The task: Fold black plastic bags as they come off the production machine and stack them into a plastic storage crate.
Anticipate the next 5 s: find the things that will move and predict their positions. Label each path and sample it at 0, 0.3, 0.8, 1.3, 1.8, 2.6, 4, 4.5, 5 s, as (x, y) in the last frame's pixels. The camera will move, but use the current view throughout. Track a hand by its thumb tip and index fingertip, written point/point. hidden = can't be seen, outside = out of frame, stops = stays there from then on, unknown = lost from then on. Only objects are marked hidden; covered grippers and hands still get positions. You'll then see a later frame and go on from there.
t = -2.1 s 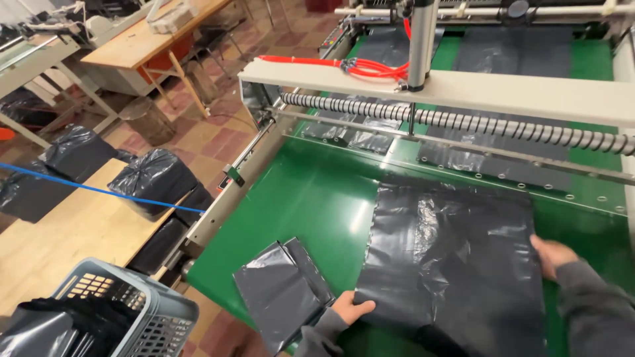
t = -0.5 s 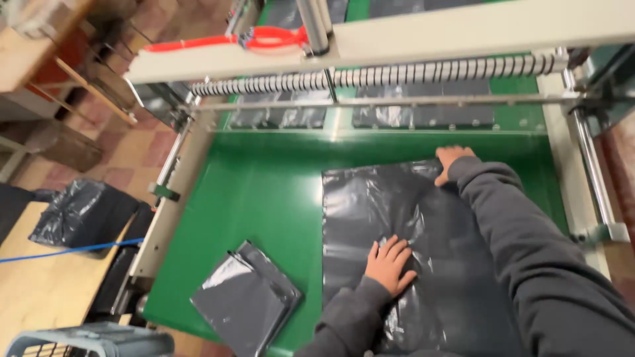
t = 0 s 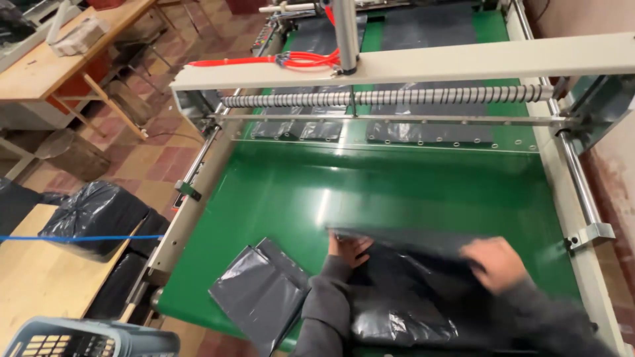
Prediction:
black plastic bag bundle: (260, 293) (260, 293) (260, 293) (260, 293) (260, 293) (280, 302) outside outside outside
black plastic bag bundle: (417, 283) (419, 292) (429, 313) (432, 318) (464, 329) (460, 336) outside outside outside
left hand: (329, 221)/(343, 220) (336, 237)/(339, 232) outside/(385, 335) outside (426, 292)/(414, 300) (240, 285)/(231, 274) outside outside outside
right hand: (472, 265)/(459, 251) (494, 331)/(483, 318) outside/(492, 356) outside outside (494, 352)/(503, 347) (348, 328)/(347, 309) unknown

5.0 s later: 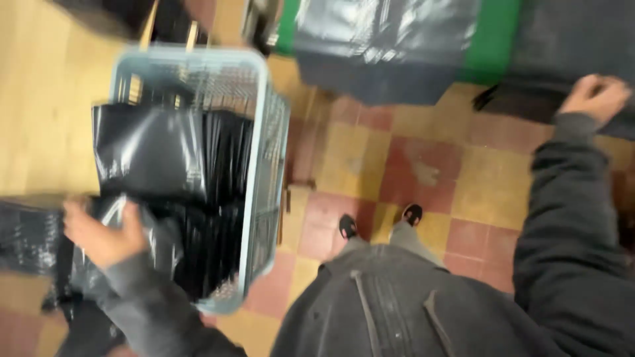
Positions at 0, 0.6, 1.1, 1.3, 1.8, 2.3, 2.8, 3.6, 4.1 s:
black plastic bag bundle: (382, 40) outside outside outside outside outside outside outside outside
left hand: (131, 207)/(70, 201) (323, 107)/(340, 108) (287, 86)/(304, 94) outside outside outside outside (358, 48)/(351, 38) outside
right hand: (594, 75)/(600, 77) (417, 122)/(419, 122) (537, 111)/(518, 92) outside outside outside outside (404, 40)/outside (480, 41)/(472, 45)

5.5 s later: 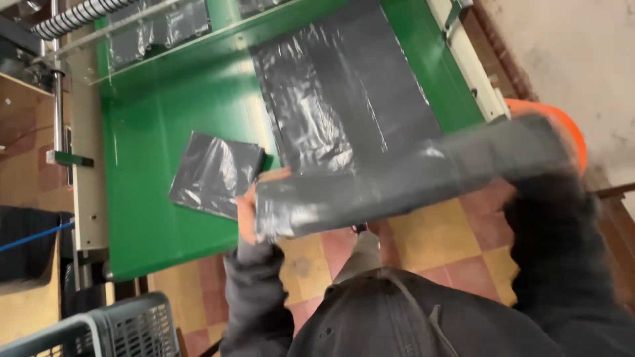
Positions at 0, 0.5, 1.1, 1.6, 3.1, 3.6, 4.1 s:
black plastic bag bundle: (216, 176) (216, 176) (216, 176) (216, 176) (216, 176) (253, 178) (232, 237)
black plastic bag bundle: (367, 144) (359, 118) (362, 132) (354, 137) (397, 114) (271, 163) (255, 210)
left hand: (237, 198)/(283, 178) (280, 86)/(272, 74) (305, 95)/(306, 90) (234, 118)/(259, 127) (334, 141)/(327, 141) (218, 164)/(209, 165) (215, 216)/(203, 213)
right hand: (494, 133)/(484, 115) (384, 25)/(397, 17) (363, 44)/(366, 34) (416, 140)/(398, 132) (411, 141)/(406, 124) (285, 174)/(294, 161) (277, 189)/(256, 158)

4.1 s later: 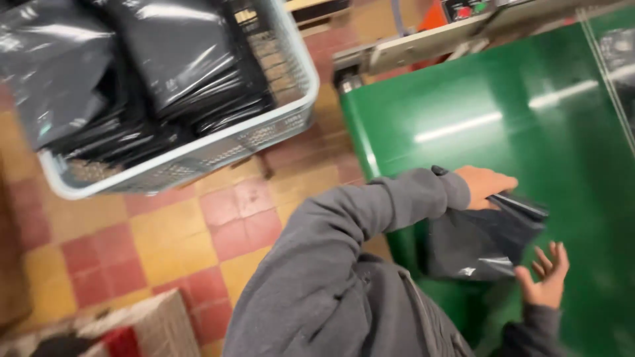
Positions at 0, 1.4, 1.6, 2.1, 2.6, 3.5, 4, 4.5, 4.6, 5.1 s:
black plastic bag bundle: (478, 241) (225, 52) hidden hidden hidden hidden hidden hidden hidden hidden
black plastic bag bundle: (484, 236) (216, 34) (182, 34) stops
black plastic bag bundle: outside outside outside outside (472, 181) (522, 208) (505, 188) (516, 199) (497, 198) (496, 203)
black plastic bag bundle: outside outside outside outside (500, 330) outside stops
left hand: (495, 207)/(502, 194) (229, 3)/outside (272, 22)/outside (347, 228)/(351, 222) (367, 196)/(354, 193) outside/(629, 154) (401, 148)/(388, 145) (475, 205)/(494, 180) (481, 222)/(511, 200) (485, 106)/(485, 145)
right hand: (517, 270)/(561, 246) (267, 101)/(274, 91) (334, 211)/(329, 207) outside outside (501, 315)/(497, 298) (473, 287)/(476, 293) (567, 265)/(598, 267) (589, 234)/(630, 232) (604, 222)/(619, 221)

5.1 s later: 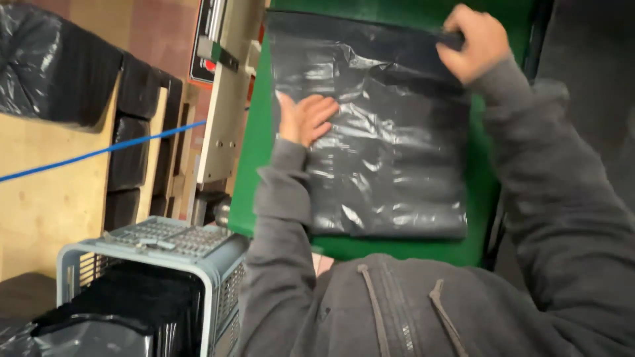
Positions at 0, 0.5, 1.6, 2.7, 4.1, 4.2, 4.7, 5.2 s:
black plastic bag bundle: (375, 129) (385, 175) (368, 193) (360, 198) stops
black plastic bag bundle: (590, 89) (590, 89) (590, 89) (510, 132) (510, 143) (521, 141) (518, 141) (520, 163)
left hand: (274, 94)/(321, 94) (298, 180)/(278, 160) (314, 206)/(306, 202) (467, 170)/(448, 157) (456, 68)/(484, 78) (452, 76)/(474, 85) (511, 215)/(512, 212) (534, 157)/(530, 175)
right hand: (445, 47)/(450, 34) (447, 226)/(440, 219) (475, 280)/(459, 264) outside outside outside (534, 242)/(548, 210) (612, 247)/(603, 240)

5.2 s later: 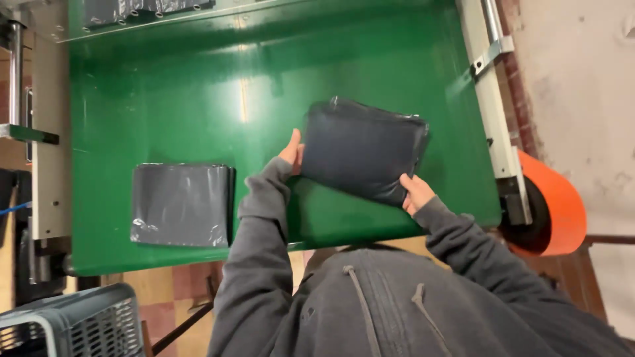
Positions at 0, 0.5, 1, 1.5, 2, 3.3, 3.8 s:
black plastic bag bundle: (182, 204) (182, 204) (191, 195) (144, 249) outside hidden hidden
black plastic bag bundle: (362, 149) (362, 143) (189, 186) (136, 245) outside hidden hidden
left hand: (302, 131)/(321, 146) (315, 150)/(307, 146) (143, 200)/(126, 201) (72, 289)/(45, 290) outside (300, 340)/(297, 297) (311, 341)/(308, 314)
right hand: (402, 178)/(398, 176) (393, 156)/(399, 153) (224, 195)/(228, 183) (182, 213)/(175, 206) outside (305, 240)/(275, 246) (313, 306)/(278, 319)

